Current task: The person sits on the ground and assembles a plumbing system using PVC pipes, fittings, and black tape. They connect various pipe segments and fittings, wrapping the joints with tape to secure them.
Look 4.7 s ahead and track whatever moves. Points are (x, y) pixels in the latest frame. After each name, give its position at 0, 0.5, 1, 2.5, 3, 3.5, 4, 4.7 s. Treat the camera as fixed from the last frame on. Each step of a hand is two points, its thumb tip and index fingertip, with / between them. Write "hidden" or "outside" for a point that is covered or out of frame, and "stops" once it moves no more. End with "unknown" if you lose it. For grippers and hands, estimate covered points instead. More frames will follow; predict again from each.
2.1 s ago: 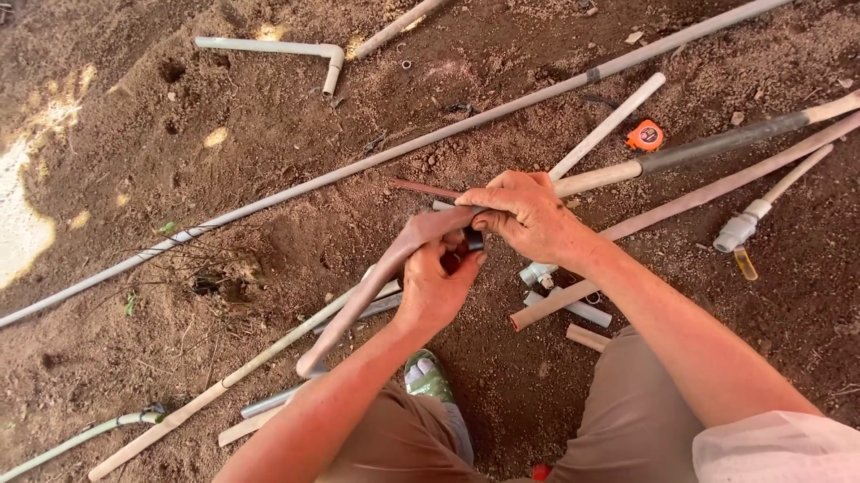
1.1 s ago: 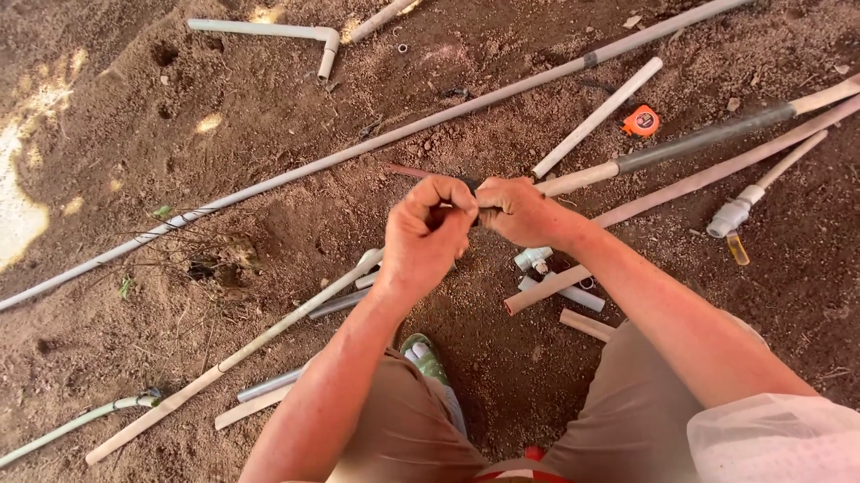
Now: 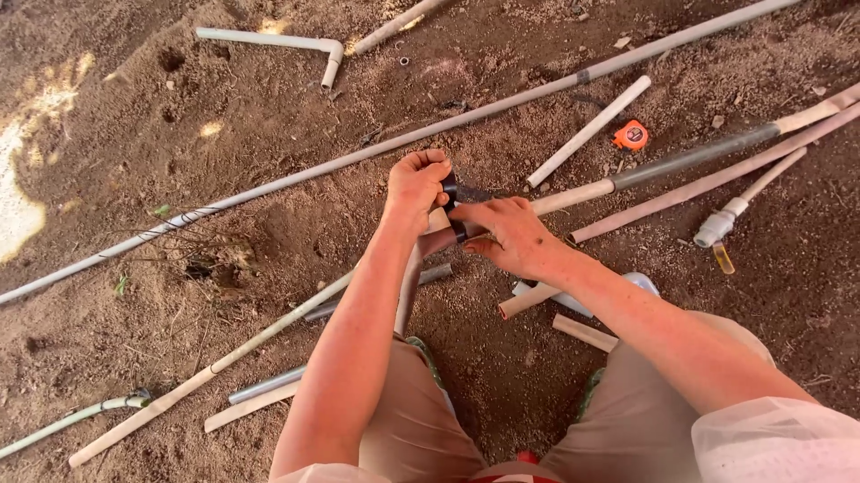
beige pipe with pinkish flat hose: (443, 237) (572, 189) (452, 209) (447, 208) (451, 217) (458, 218) (455, 226) (512, 197)
dark grey pipe with attached hose: (695, 156) (707, 150) (695, 152) (671, 152) (675, 157) (672, 153) (673, 156) (686, 148)
roll of black tape: (447, 185) hidden hidden (465, 238) (454, 244) (460, 243) (460, 247) (511, 291)
left hand: (446, 163)/(442, 159) (472, 237)/(473, 249) (479, 230)/(448, 219) (466, 221)/(473, 222) (460, 227)/(468, 222) (469, 229)/(473, 226) (466, 240)/(469, 253) (520, 296)/(526, 296)
right hand: (465, 244)/(456, 213) (476, 217)/(459, 207) (482, 205)/(457, 188) (473, 201)/(452, 184) (481, 215)/(455, 194) (482, 227)/(466, 202) (474, 227)/(473, 213) (533, 197)/(525, 192)

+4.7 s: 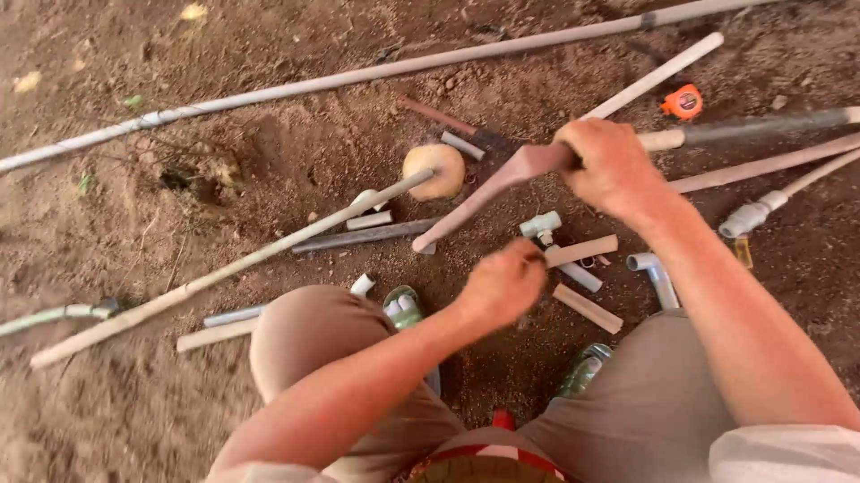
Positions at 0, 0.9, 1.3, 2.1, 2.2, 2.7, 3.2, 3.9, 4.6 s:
beige pipe with pinkish flat hose: (544, 158) (539, 192) (530, 196) (500, 170) (501, 175) (443, 190) (220, 229) (321, 232) (329, 261)
dark grey pipe with attached hose: (763, 126) (783, 129) (785, 128) (778, 126) (789, 133) (792, 136) (754, 166) (685, 247) (695, 243)
roll of black tape: (527, 262) (526, 256) (495, 240) (432, 220) (433, 226) (362, 249) (132, 295) (217, 302) (232, 338)
left hand: (537, 269)/(541, 269) (504, 229)/(507, 226) (463, 205)/(473, 229) (422, 190)/(420, 157) (425, 192)/(421, 161) (343, 212)/(346, 182) (89, 259)/(101, 225) (191, 256)/(209, 214) (206, 274)/(220, 242)
right hand: (568, 161)/(561, 154) (554, 199)/(552, 195) (549, 199)/(545, 192) (693, 167)/(695, 111) (670, 161)/(678, 113) (648, 160)/(656, 154) (625, 181)/(629, 176) (495, 248)/(489, 190) (501, 262)/(470, 208)

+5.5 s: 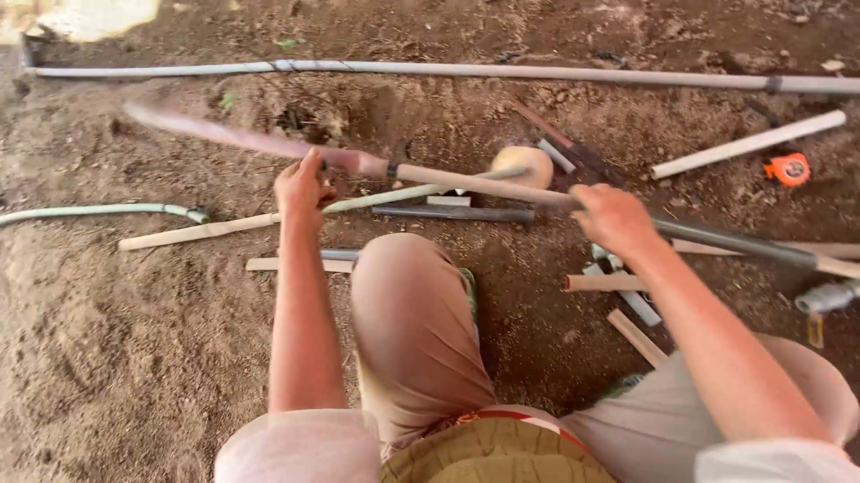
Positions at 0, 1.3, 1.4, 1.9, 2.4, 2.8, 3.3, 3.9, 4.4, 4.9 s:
beige pipe with pinkish flat hose: (392, 169) (413, 234) (408, 234) (406, 196) (383, 170) (348, 217) (377, 214) (371, 205) (355, 192) (348, 194)
dark grey pipe with attached hose: (699, 235) (647, 220) (647, 220) (647, 220) (653, 229) (740, 208) (732, 224) (718, 220) (713, 230) (704, 235)
left hand: (319, 149)/(312, 155) (592, 197)/(592, 175) (583, 194)/(583, 174) (525, 189)/(527, 179) (504, 159)/(499, 152) (503, 189)/(494, 188) (551, 200)/(541, 202) (547, 219)/(543, 218) (541, 227)/(530, 231) (539, 222)/(528, 232)
right hand: (578, 215)/(575, 197) (540, 301)/(542, 290) (548, 303)/(549, 292) (542, 187)/(543, 174) (571, 250)/(571, 220) (657, 195)/(648, 168) (658, 221)/(637, 188) (638, 228)/(616, 198) (630, 237)/(601, 207) (583, 242)/(580, 223)

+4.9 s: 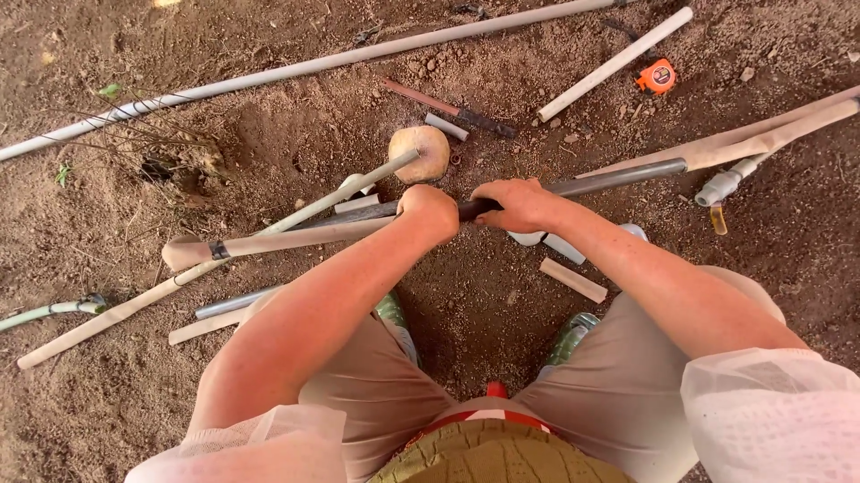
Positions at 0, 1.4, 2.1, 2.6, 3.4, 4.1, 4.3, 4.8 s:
beige pipe with pinkish flat hose: (222, 250) (190, 225) (202, 240) (199, 242) (207, 241) (204, 223) (206, 206) (209, 223)
dark grey pipe with attached hose: (578, 185) (615, 172) (606, 180) (604, 179) (584, 175) (599, 170) (596, 174) (586, 178)
roll of black tape: hidden (438, 212) (448, 211) (451, 211) (462, 225) (468, 166) (470, 123) (461, 132)
left hand: (435, 213)/(429, 225) (458, 203)/(434, 184) (473, 208)/(434, 174) (474, 209)/(438, 174) (485, 227)/(445, 210) (478, 178)/(470, 159) (471, 138)/(463, 114) (460, 116)/(444, 86)
right hand: (480, 221)/(474, 201) (478, 193)/(481, 180) (476, 208)/(463, 173) (478, 209)/(461, 185) (468, 201)/(458, 185) (468, 191)/(464, 196) (474, 194)/(462, 184) (476, 210)/(472, 203)

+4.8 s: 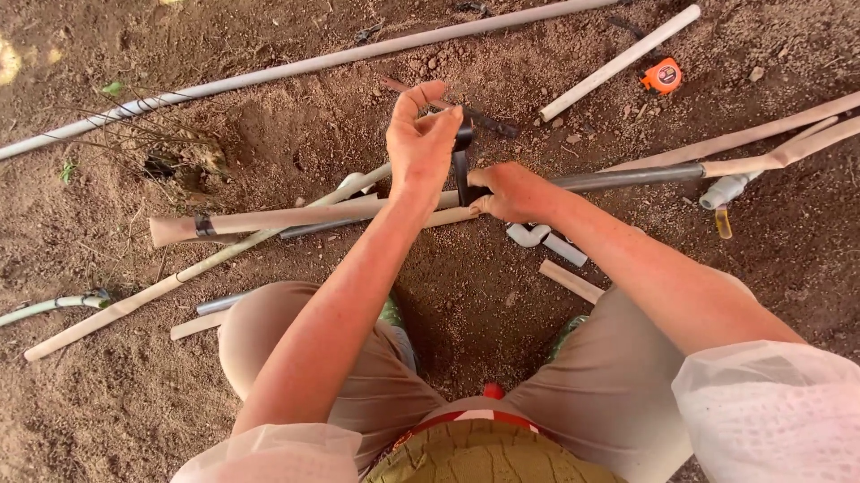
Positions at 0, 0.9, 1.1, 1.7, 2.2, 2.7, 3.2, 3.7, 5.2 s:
beige pipe with pinkish flat hose: (211, 225) (198, 212) (197, 191) (169, 167) (177, 174) (174, 191) (187, 192) (201, 206) (199, 153)
dark grey pipe with attached hose: (589, 181) (584, 175) (592, 165) (612, 165) (584, 159) (577, 152) (580, 162) (581, 168) (589, 154)
roll of black tape: (461, 134) (468, 213) (456, 146) (457, 180) (448, 184) (452, 195) (452, 198) (454, 203) (493, 262)
left hand: (459, 118)/(444, 87) (458, 127)/(446, 120) (470, 200)/(460, 204) (480, 179)/(464, 142) (467, 184)/(461, 181) (469, 193)/(457, 189) (463, 191)/(456, 192) (463, 199)/(457, 204) (510, 271)/(515, 264)
right hand: (477, 212)/(473, 204) (471, 198)/(465, 179) (476, 176)/(460, 159) (480, 178)/(463, 161) (465, 173)/(452, 154) (458, 174)/(448, 151) (462, 185)/(456, 163) (463, 191)/(461, 171) (475, 166)/(476, 148)

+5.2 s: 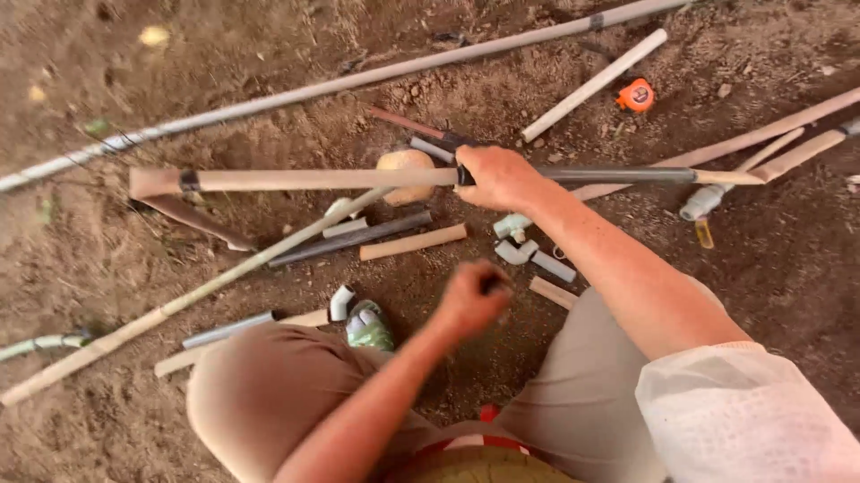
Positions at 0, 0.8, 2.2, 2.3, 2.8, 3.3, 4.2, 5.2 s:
beige pipe with pinkish flat hose: (196, 180) (214, 226) (337, 244) (348, 246) (398, 251) (442, 259) (443, 247) (441, 222)
dark grey pipe with attached hose: (580, 176) (600, 196) (572, 210) (578, 209) (601, 204) (695, 169) (674, 156) (708, 143)
roll of black tape: (489, 283) (462, 232) (455, 256) (461, 256) (464, 267) (507, 264) (559, 244) hidden
left hand: (506, 293)/(511, 285) (466, 223)/(472, 233) (456, 212)/(462, 228) (460, 216)/(465, 226) (460, 228)/(473, 229) (511, 221)/(525, 216) (561, 194)/(578, 203) (303, 235)/(316, 203)
right hand: (469, 188)/(471, 171) (487, 220)/(482, 202) (577, 140)/(578, 121) (681, 107)/(696, 91) (785, 144)/(771, 167) outside (711, 114)/(722, 122) (757, 126)/(773, 127)

